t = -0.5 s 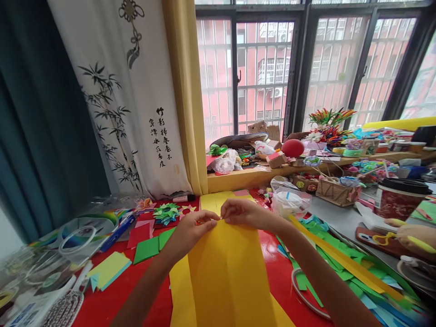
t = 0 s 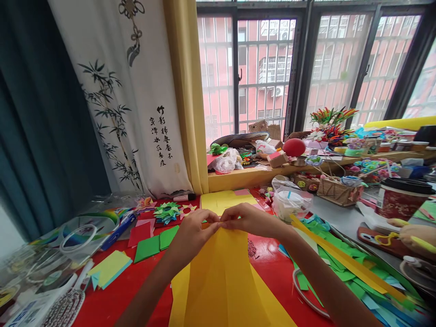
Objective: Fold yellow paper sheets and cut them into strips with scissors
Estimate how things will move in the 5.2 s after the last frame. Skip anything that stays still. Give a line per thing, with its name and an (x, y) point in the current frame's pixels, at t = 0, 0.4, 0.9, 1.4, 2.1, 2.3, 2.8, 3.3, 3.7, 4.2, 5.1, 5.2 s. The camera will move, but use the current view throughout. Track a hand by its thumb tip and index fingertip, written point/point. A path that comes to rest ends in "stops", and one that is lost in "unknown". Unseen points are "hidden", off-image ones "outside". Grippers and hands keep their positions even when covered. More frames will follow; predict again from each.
yellow paper strip (wider piece of creased sheet): (211, 277) (212, 278) (215, 279) (216, 280) (217, 283) (226, 288) (218, 301) (219, 299) (218, 298) (221, 292) (224, 298) (224, 299)
yellow paper strip: (240, 277) (241, 278) (246, 278) (247, 279) (262, 282) (267, 286) (255, 301) (256, 300) (256, 299) (259, 296) stops
left hand: (221, 222)/(220, 227) (219, 223)/(219, 228) (220, 225)/(219, 230) (220, 226)/(221, 230) (220, 236)/(218, 241) (223, 250)/(221, 253) (226, 255)/(227, 257) (229, 252)/(229, 254) (230, 250)/(231, 254) (222, 245)/(223, 247) (208, 249)/(209, 250) (208, 249)/(209, 250)
right hand: (222, 225)/(223, 231) (224, 224)/(223, 232) (225, 226)/(224, 234) (224, 226)/(220, 234) (232, 225)/(234, 234) (235, 242)/(236, 249) (231, 254)/(229, 259) (233, 251)/(229, 257) (234, 250)/(230, 257) (233, 257)/(229, 237) (231, 260)/(227, 245) (230, 260)/(227, 245)

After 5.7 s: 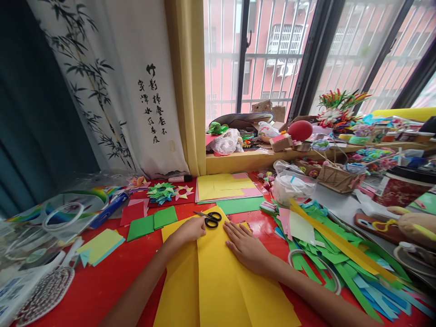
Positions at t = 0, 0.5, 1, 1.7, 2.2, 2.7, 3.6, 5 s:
yellow paper strip (wider piece of creased sheet): (219, 277) (218, 278) (218, 277) (217, 263) (216, 260) (218, 263) (216, 264) (215, 267)
yellow paper strip: (255, 278) (254, 278) (253, 278) (246, 263) (244, 260) (246, 260) (245, 263) (241, 257)
left hand: (209, 230)/(205, 229) (206, 226)/(204, 227) (206, 237)/(197, 249) (205, 240)/(192, 250) (204, 242)/(193, 250) (204, 245)/(193, 251) (204, 247)/(192, 258) (203, 247)/(190, 260)

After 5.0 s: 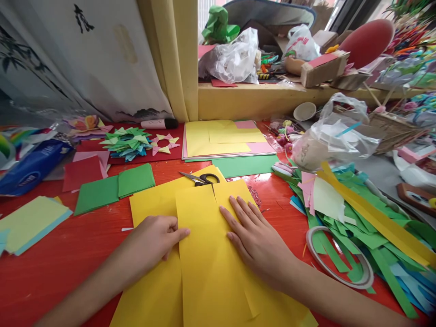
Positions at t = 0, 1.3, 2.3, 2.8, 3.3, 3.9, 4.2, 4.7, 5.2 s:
yellow paper strip (wider piece of creased sheet): (208, 254) (208, 252) (210, 255) (208, 257) (203, 237) (204, 238) (204, 238) (202, 221) (202, 223)
yellow paper strip: (245, 241) (246, 241) hidden hidden (246, 233) (243, 229) (243, 225) (244, 216) (242, 216)
left hand: (190, 227)/(170, 245) (194, 244)/(175, 257) (191, 248)/(172, 265) (190, 251)/(170, 268) (191, 227)/(170, 247) (190, 247)/(173, 261) (191, 247)/(174, 260) (190, 228)/(173, 247) (189, 242)/(177, 253)

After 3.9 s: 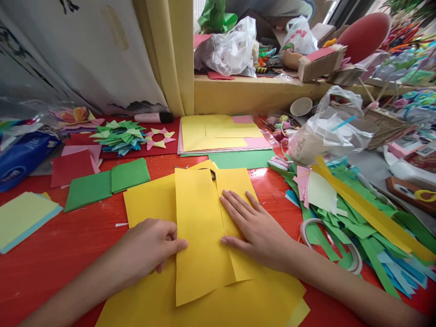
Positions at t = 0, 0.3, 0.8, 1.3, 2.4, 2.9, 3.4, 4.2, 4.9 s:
yellow paper strip (wider piece of creased sheet): (201, 232) (201, 232) (199, 215) (198, 217) (199, 216) (197, 216) (196, 218) (145, 137) (156, 257)
yellow paper strip: (240, 223) (240, 218) (240, 210) (239, 210) (239, 210) hidden hidden (238, 215) (295, 267)
left hand: (186, 240)/(169, 255) (188, 241)/(171, 254) (186, 222)/(170, 241) (186, 236)/(173, 247) (189, 246)/(169, 252) (183, 251)/(166, 266) (179, 256)/(162, 271) (133, 208)/(135, 205) (176, 218)/(181, 194)

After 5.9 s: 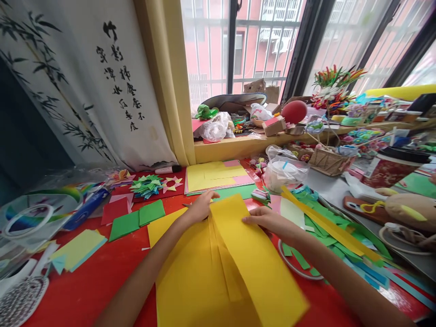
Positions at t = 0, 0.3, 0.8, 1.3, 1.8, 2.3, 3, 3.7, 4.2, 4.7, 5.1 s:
yellow paper strip (wider piece of creased sheet): (255, 259) (251, 255) (248, 258) (243, 223) (231, 196) (233, 201) (236, 197) hidden hidden (83, 283) (83, 283)
left hand: (217, 204)/(222, 203) (213, 207)/(216, 209) (223, 222)/(211, 218) (220, 197)/(221, 193) (205, 193)/(206, 186) (208, 205)/(210, 193) (214, 201)/(214, 199) unknown
right hand: (242, 222)/(249, 230) (244, 229)/(249, 232) (241, 229)/(241, 223) (243, 208)/(247, 196) (259, 196)/(256, 188) (260, 203)/(258, 191) (258, 204)/(253, 197) (277, 254)/(258, 250) unknown

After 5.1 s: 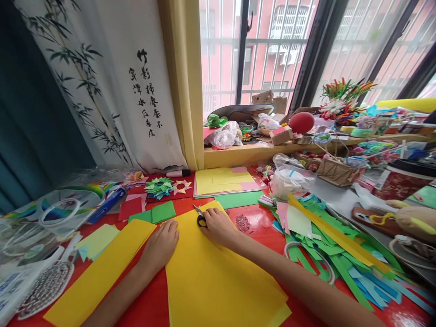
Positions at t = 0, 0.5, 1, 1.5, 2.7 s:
black-handled scissors: (202, 217) (233, 231) (264, 218) stops
stack of large yellow paper sheets: (217, 268) (217, 268) (218, 266) (218, 267) (219, 255)
left hand: (178, 231)/(180, 225) (176, 233)/(180, 225) (179, 233)/(175, 222) (184, 237)/(181, 225) outside/(223, 284)
right hand: (205, 227)/(204, 220) (238, 233)/(239, 229) (243, 232)/(235, 223) (240, 228)/(235, 225) (244, 222)/(239, 212)

